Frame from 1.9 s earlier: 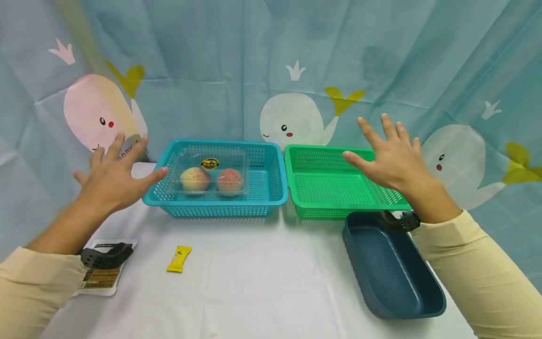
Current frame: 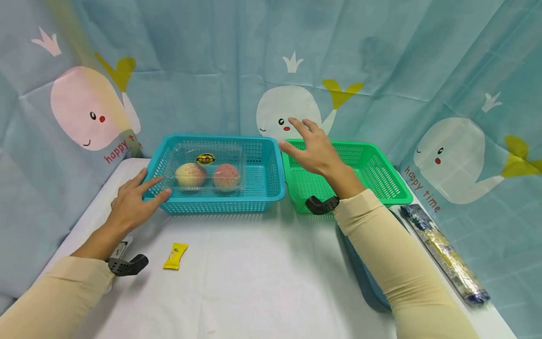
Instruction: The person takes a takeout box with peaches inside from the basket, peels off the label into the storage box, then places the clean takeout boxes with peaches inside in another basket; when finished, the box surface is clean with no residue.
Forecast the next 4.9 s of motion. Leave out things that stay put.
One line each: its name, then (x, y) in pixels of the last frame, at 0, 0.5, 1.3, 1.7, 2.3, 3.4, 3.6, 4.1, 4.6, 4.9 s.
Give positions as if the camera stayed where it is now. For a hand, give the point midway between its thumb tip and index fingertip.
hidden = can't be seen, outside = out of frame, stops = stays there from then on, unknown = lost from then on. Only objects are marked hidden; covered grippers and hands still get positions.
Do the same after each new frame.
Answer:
clear plastic takeout box with two peaches: (206, 169) (206, 169) (206, 169) (206, 169) (205, 168) (212, 157) (218, 156) (227, 169) (245, 201) (253, 217)
round black and yellow label sticker: (206, 159) (206, 159) (206, 159) (206, 159) (206, 159) (215, 144) (221, 142) (230, 155) (250, 187) (259, 202)
right hand: (280, 130) (262, 130) (236, 145) (230, 156) (224, 162) (240, 141) (250, 140) (268, 154) (294, 190) (303, 208)

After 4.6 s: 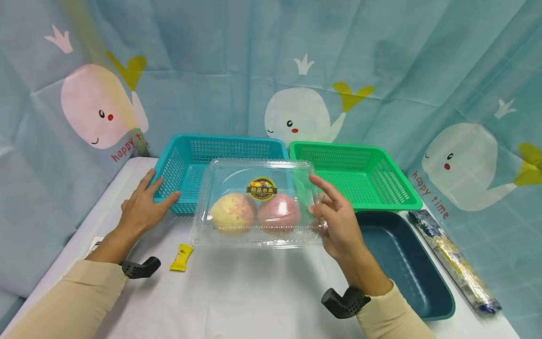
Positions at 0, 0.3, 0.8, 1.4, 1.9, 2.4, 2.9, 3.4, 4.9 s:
clear plastic takeout box with two peaches: (258, 204) (266, 220) (273, 242) (276, 251) (279, 252) stops
round black and yellow label sticker: (262, 189) (270, 205) (277, 228) (281, 238) (282, 240) stops
left hand: (160, 184) (160, 185) (160, 184) (160, 184) (159, 183) (158, 182) (160, 172) (179, 196) (239, 242)
right hand: (306, 193) (314, 211) (317, 234) (318, 245) (317, 247) stops

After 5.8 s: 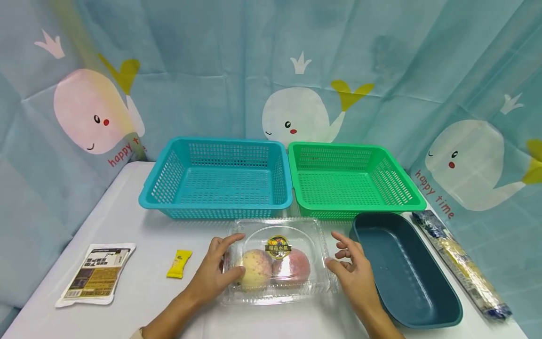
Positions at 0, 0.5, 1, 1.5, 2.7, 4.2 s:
right hand: (324, 248) (310, 224) (284, 224) (275, 235) (274, 240) (283, 242)

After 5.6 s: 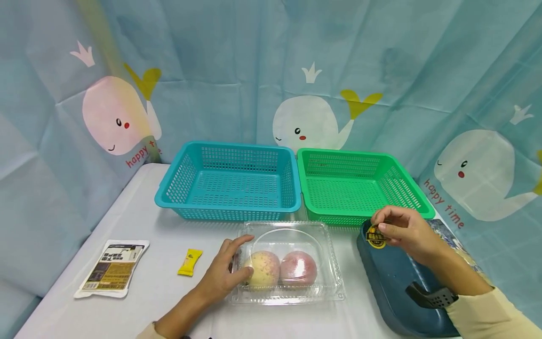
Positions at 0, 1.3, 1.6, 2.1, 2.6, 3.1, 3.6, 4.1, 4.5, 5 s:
round black and yellow label sticker: (376, 236) (387, 264) (384, 262) (380, 259) stops
right hand: (375, 230) (384, 258) (383, 257) (378, 258) (376, 257) (385, 264) (378, 263) (374, 260) (382, 250) (399, 229)

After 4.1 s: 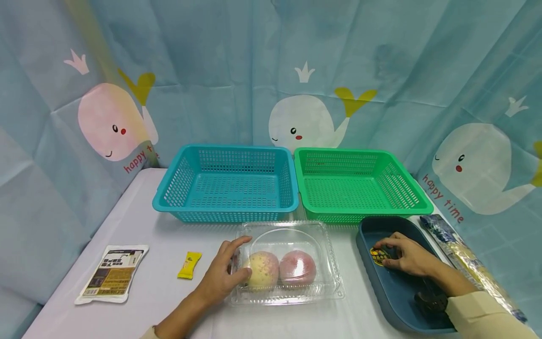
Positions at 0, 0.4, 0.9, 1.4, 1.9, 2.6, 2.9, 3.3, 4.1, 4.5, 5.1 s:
clear plastic takeout box with two peaches: (284, 263) (284, 263) (284, 263) (286, 263) (285, 264) (283, 264) (280, 266) (286, 258) (323, 198) (345, 183) (359, 178)
left hand: (244, 255) (245, 254) (245, 255) (245, 255) (245, 255) (242, 257) (236, 258) (234, 251) (275, 190) (303, 170) (328, 163)
right hand: (374, 257) (381, 248) (397, 226) (416, 202) (420, 200) (416, 205) stops

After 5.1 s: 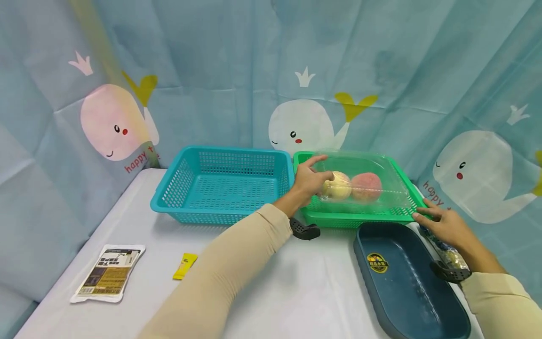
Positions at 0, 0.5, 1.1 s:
left hand: (326, 167) (333, 176) (333, 180)

